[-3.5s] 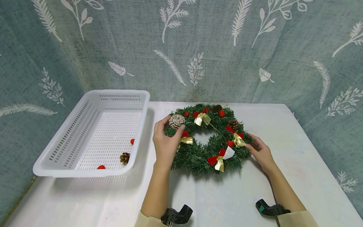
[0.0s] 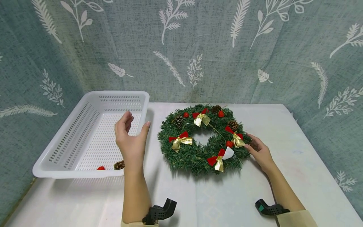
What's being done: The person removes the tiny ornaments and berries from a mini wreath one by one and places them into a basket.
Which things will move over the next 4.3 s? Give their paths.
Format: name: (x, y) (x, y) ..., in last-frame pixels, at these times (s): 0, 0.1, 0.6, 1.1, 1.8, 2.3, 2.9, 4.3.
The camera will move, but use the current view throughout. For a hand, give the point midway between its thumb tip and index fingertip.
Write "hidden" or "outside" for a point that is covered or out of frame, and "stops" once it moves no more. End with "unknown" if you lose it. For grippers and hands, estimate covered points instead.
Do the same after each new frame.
left hand: (136, 117) (140, 117) (162, 118) (177, 121) (210, 130) (230, 136) (228, 140) (223, 143)

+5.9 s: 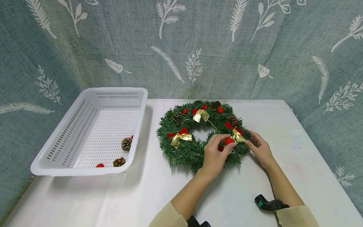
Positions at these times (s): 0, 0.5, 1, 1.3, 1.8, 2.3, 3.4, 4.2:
small red berry ornament: (229, 141) (221, 134) (208, 130) (197, 128) (185, 125) (169, 120) (121, 121) hidden
left hand: (228, 140) (221, 132) (208, 128) (197, 126) (185, 121) (169, 117) (121, 117) (95, 122)

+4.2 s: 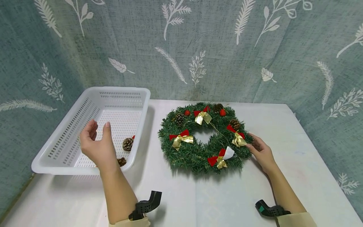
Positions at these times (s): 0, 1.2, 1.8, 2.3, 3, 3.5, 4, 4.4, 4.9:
left hand: (97, 121) (125, 110) (154, 109) (168, 116) (174, 117) (176, 116) (176, 118) (175, 117) (174, 115)

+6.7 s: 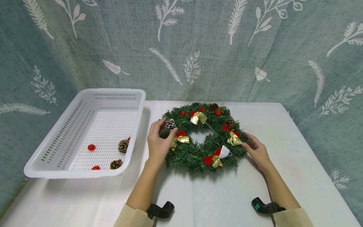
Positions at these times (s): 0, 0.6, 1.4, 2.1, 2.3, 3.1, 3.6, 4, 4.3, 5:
white-tipped pine cone: (170, 124) (163, 123) (147, 116) (117, 115) (109, 115) (97, 119) (96, 142) stops
left hand: (167, 124) (161, 121) (144, 116) (113, 115) (106, 115) (93, 118) (96, 116) (103, 115) (115, 115) (139, 114)

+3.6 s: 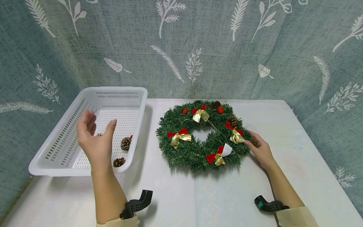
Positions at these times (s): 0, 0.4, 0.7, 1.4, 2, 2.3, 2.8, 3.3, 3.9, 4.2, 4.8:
left hand: (98, 115) (105, 114) (117, 113) (141, 113) (170, 111) (184, 111) (201, 111) (216, 115) (230, 118) stops

